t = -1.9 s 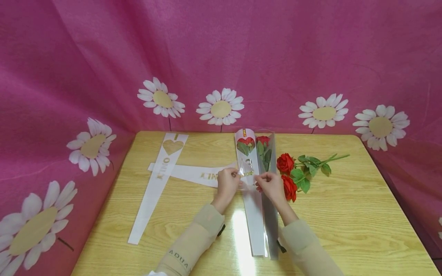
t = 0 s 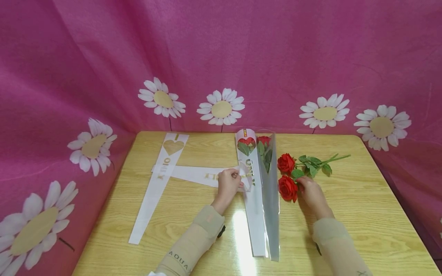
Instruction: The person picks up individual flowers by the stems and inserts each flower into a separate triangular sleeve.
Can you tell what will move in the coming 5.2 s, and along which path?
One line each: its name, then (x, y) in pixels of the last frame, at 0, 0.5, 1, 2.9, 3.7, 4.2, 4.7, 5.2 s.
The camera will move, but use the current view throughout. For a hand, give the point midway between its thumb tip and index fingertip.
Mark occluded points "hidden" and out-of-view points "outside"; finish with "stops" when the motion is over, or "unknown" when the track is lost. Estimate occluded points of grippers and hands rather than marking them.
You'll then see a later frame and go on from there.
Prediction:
red rose with leafy stem: (298, 178) (298, 177) (297, 174) hidden hidden (311, 153) (298, 155) (289, 158)
left hand: (242, 172) (242, 174) (243, 174) (244, 175) (245, 175) (248, 176) (250, 176) (251, 174)

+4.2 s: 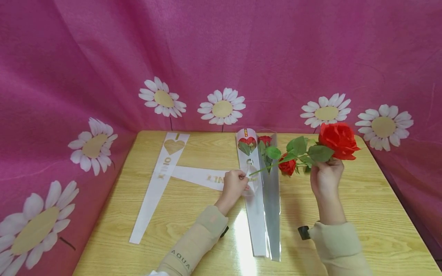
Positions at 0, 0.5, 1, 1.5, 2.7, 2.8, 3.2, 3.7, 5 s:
white triangular flower sleeve: (209, 178) (210, 179) (210, 181) (211, 181) (216, 183) stops
red rose with leafy stem: (312, 153) (299, 156) (290, 158) (285, 161) (273, 164) (272, 164) (270, 165) (268, 166) (262, 170)
left hand: (249, 176) (250, 175) (252, 173) (252, 169) (257, 167) (258, 167) (259, 166) stops
right hand: (314, 148) (304, 151) (298, 153) (293, 158) (279, 164) (278, 164) (275, 164) (278, 167) (270, 171)

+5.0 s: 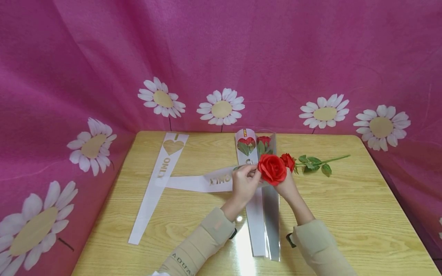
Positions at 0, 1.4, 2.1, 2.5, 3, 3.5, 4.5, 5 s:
white triangular flower sleeve: (215, 182) (218, 183) (233, 185) (232, 185) (231, 184) (229, 182) (209, 179) (209, 177)
red rose with leafy stem: (262, 170) (265, 158) (262, 153) (261, 155) (259, 157) (256, 157) (253, 158) (253, 159)
left hand: (261, 167) (253, 152) (248, 149) (248, 147) (247, 146) (249, 147) (254, 149) (255, 150)
right hand: (269, 171) (281, 156) (277, 155) (275, 153) (274, 150) (257, 162) (252, 163) (253, 165)

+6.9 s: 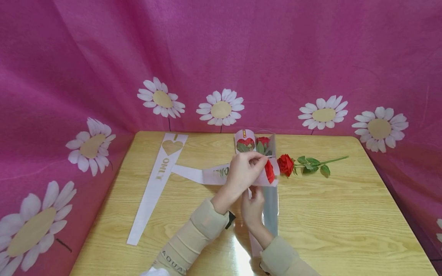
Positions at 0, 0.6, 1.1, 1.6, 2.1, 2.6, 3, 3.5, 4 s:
white triangular flower sleeve: (218, 175) (225, 179) (223, 178) (225, 174) (223, 178) (223, 186) stops
red rose with leafy stem: (262, 171) (245, 176) (243, 174) (244, 162) (238, 153) (227, 151) stops
left hand: (267, 157) (252, 159) (243, 161) (239, 153) (230, 152) (221, 156) (220, 158) stops
right hand: (248, 181) (247, 182) (247, 181) (254, 169) (251, 156) (239, 153) (235, 159) stops

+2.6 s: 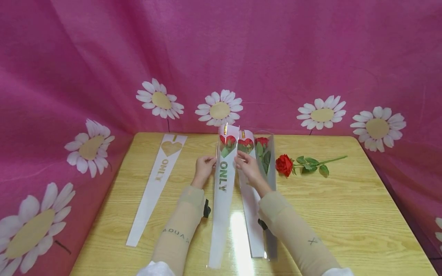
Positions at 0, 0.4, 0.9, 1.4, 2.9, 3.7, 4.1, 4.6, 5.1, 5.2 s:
white triangular flower sleeve: (155, 183) (155, 183) (155, 183) (155, 183) (155, 183) (156, 176) (158, 177) (162, 178) (173, 180) (174, 179)
left hand: (220, 157) (219, 159) (220, 159) (220, 162) (173, 164) (159, 174) (160, 175) (163, 175) (174, 177) (175, 178)
right hand: (238, 153) (234, 159) (232, 159) (231, 160) (192, 181) (177, 186) stops

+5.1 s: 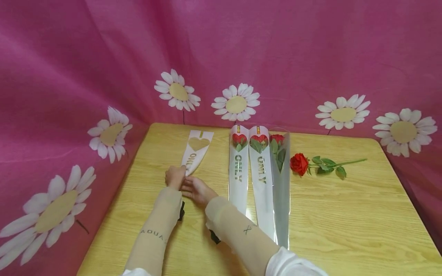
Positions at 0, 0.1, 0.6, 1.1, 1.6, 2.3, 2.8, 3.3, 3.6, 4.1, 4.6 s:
white triangular flower sleeve: (187, 172) (189, 171) (192, 180) (197, 174) (203, 174) (213, 178) (223, 181) (226, 185) (211, 187) stops
left hand: (187, 169) (188, 170) (193, 164) (193, 167) (200, 168) (212, 168) (223, 169) (231, 166) (254, 170) stops
right hand: (187, 176) (189, 176) (204, 159) (225, 139) (244, 139) (269, 154) (277, 167) (274, 173) (267, 174) (257, 179) (260, 176)

